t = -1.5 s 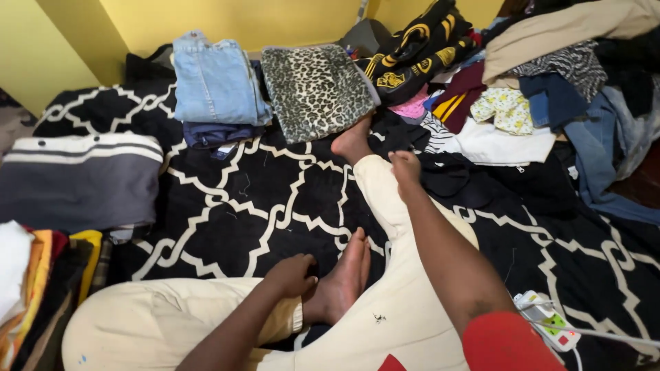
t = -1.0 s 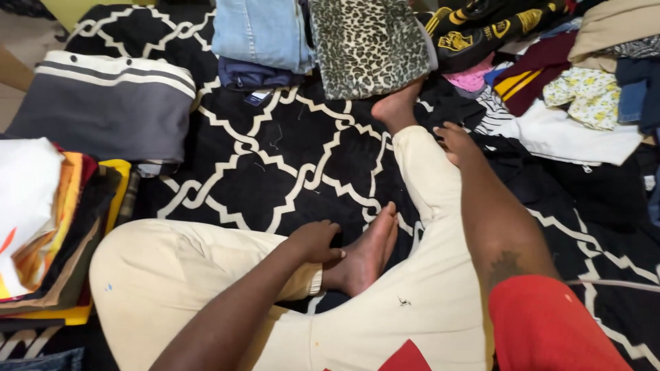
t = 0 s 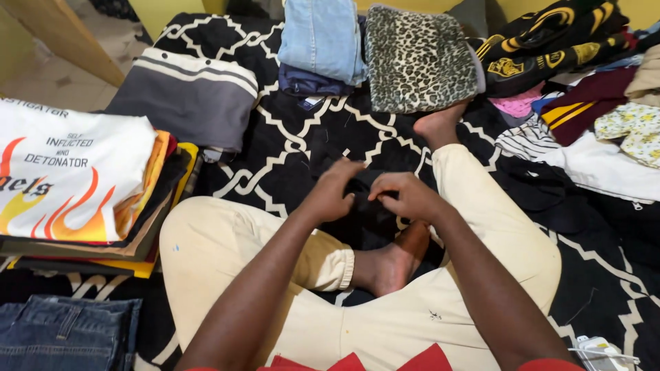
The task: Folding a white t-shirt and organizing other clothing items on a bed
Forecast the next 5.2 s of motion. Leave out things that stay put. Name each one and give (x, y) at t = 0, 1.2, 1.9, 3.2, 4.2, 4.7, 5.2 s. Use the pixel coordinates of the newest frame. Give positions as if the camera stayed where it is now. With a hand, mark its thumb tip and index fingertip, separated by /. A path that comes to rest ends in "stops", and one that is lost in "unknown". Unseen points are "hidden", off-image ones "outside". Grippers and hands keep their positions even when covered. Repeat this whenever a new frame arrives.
small black cloth garment: (371, 211) (369, 175) (363, 172) (365, 197) (364, 189) (356, 187) (375, 199)
left hand: (354, 196)/(366, 167) (307, 145)/(307, 140) (280, 123)/(279, 124) (300, 167)/(313, 166) (323, 160)/(320, 160) (390, 194)/(379, 165) (355, 183)/(353, 160)
right hand: (380, 198)/(371, 198) (438, 147)/(442, 139) (442, 153)/(444, 145) (431, 181)/(421, 178) (396, 158)/(410, 158) (376, 172)/(388, 173) (397, 173)/(408, 161)

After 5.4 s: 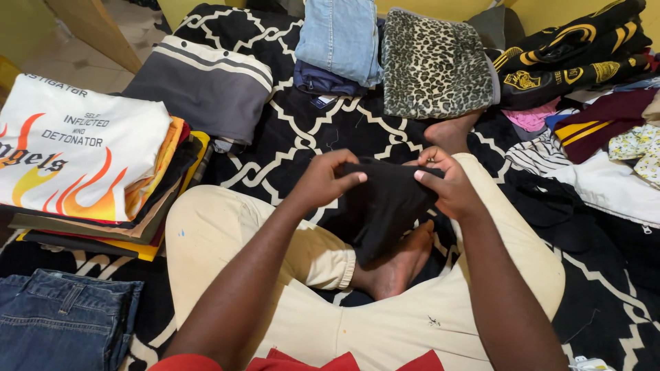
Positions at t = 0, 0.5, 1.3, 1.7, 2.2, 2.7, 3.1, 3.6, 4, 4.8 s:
small black cloth garment: (387, 203) (388, 194) (363, 199) (363, 200) (364, 189) (364, 189) (363, 193) (356, 188) (295, 242) (55, 307)
left hand: (362, 177)/(360, 168) (356, 164)/(361, 153) (334, 213)/(336, 209) (335, 206)/(336, 200) (334, 183)/(331, 169) (340, 187)/(321, 179) (351, 192)/(345, 190) (342, 185)/(339, 180) (255, 256)/(269, 232) outside/(6, 318)
right hand: (414, 173)/(421, 160) (426, 181)/(428, 168) (398, 223)/(396, 215) (395, 225)/(391, 213) (391, 200)/(387, 186) (392, 206)/(391, 201) (391, 208)/(389, 204) (397, 210)/(395, 206) (406, 210)/(403, 205) (403, 211)/(403, 210)

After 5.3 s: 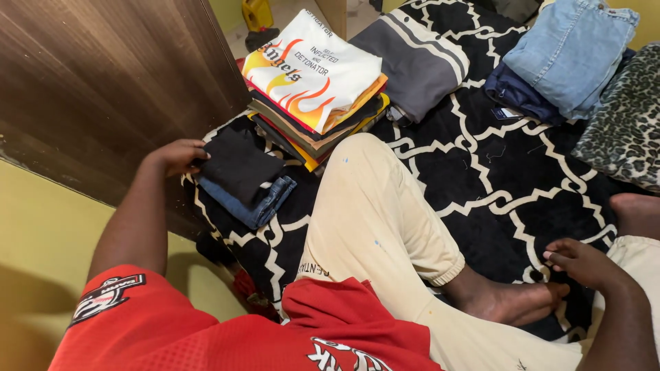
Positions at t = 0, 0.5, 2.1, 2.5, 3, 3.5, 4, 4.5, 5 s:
black bra with thin straps: outside outside outside outside outside outside outside outside (630, 192)
left hand: (207, 155)/(212, 148) (217, 173)/(197, 169) unknown
right hand: (547, 255)/(546, 255) (553, 257)/(551, 255) (541, 258)/(544, 251) (551, 260)/(554, 253) outside outside outside outside (616, 212)/(646, 192)

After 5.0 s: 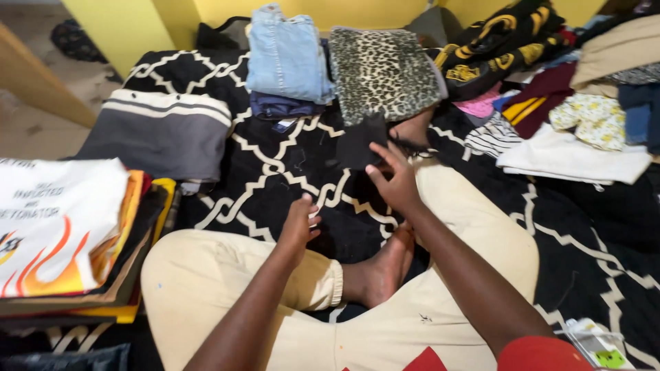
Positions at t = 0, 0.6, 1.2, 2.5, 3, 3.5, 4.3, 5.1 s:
black bra with thin straps: (369, 146) (330, 178) (339, 187) (372, 194) (362, 183) (355, 190) (349, 198) (350, 192)
left hand: (310, 202)/(312, 203) (301, 192)/(294, 189) (270, 187)/(266, 177) (332, 249)/(346, 244) (341, 221)/(332, 190) (338, 212)/(323, 174) (340, 211)/(339, 198) (308, 196)/(311, 194)
right hand: (371, 167)/(373, 144) (329, 215)/(321, 197) (387, 172)/(386, 182) (434, 131)/(419, 131) (403, 160)/(369, 138) (408, 170)/(354, 153) (399, 178)/(341, 165) (377, 169)/(355, 156)

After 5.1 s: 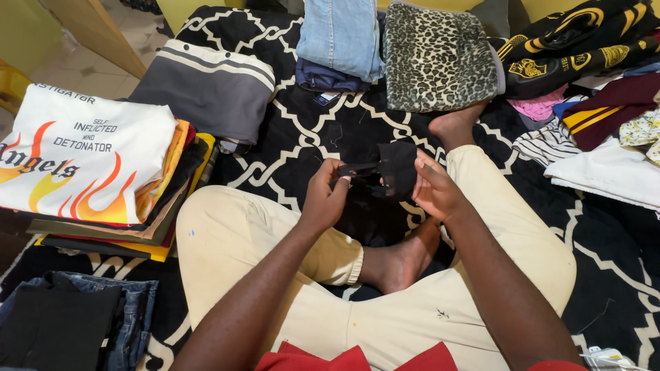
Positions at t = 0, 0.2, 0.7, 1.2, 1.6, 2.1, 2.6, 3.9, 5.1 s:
black bra with thin straps: (388, 179) (394, 178) (383, 187) (382, 187) (393, 179) (391, 178) (388, 179) (399, 184) (365, 209)
left hand: (344, 177)/(348, 175) (345, 183)/(345, 177) (370, 196)/(365, 165) (354, 189)/(363, 183) (341, 184)/(343, 182) (341, 175)/(347, 170) (343, 171)/(349, 166) (338, 171)/(345, 167) (340, 171)/(366, 182)
right hand: (421, 160)/(398, 144) (428, 158)/(400, 140) (432, 175)/(383, 153) (426, 172)/(381, 152) (438, 158)/(400, 143) (443, 147)/(428, 137) (414, 172)/(419, 138) (454, 134)/(443, 132) (388, 256)/(382, 252)

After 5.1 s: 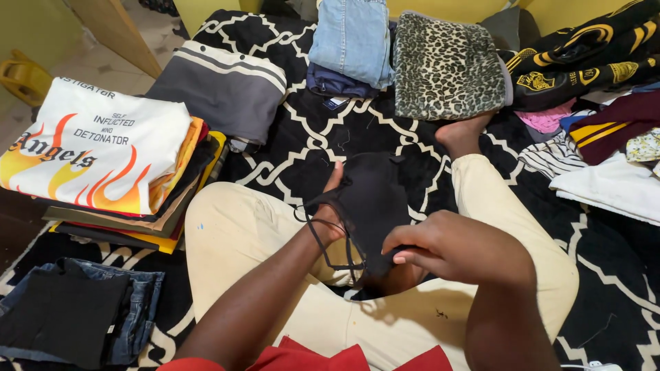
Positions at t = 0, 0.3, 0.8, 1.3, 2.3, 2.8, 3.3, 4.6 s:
black bra with thin straps: (371, 211) (373, 223) (376, 232) (371, 226) (380, 208) (368, 220) (380, 201) (382, 203)
left hand: (347, 173)/(372, 185) (355, 178)/(369, 188) (352, 200)/(359, 185) (347, 178)/(349, 175) (325, 180)/(329, 150) (323, 181)/(321, 164) (360, 171)/(376, 162) (374, 187)/(376, 173)
right hand: (393, 256)/(387, 252) (388, 205)/(382, 190) (371, 208)/(369, 194) (373, 219)/(378, 199) (432, 182)/(423, 174) (414, 210)/(403, 206) (404, 191)/(395, 183) (402, 180)/(399, 173)

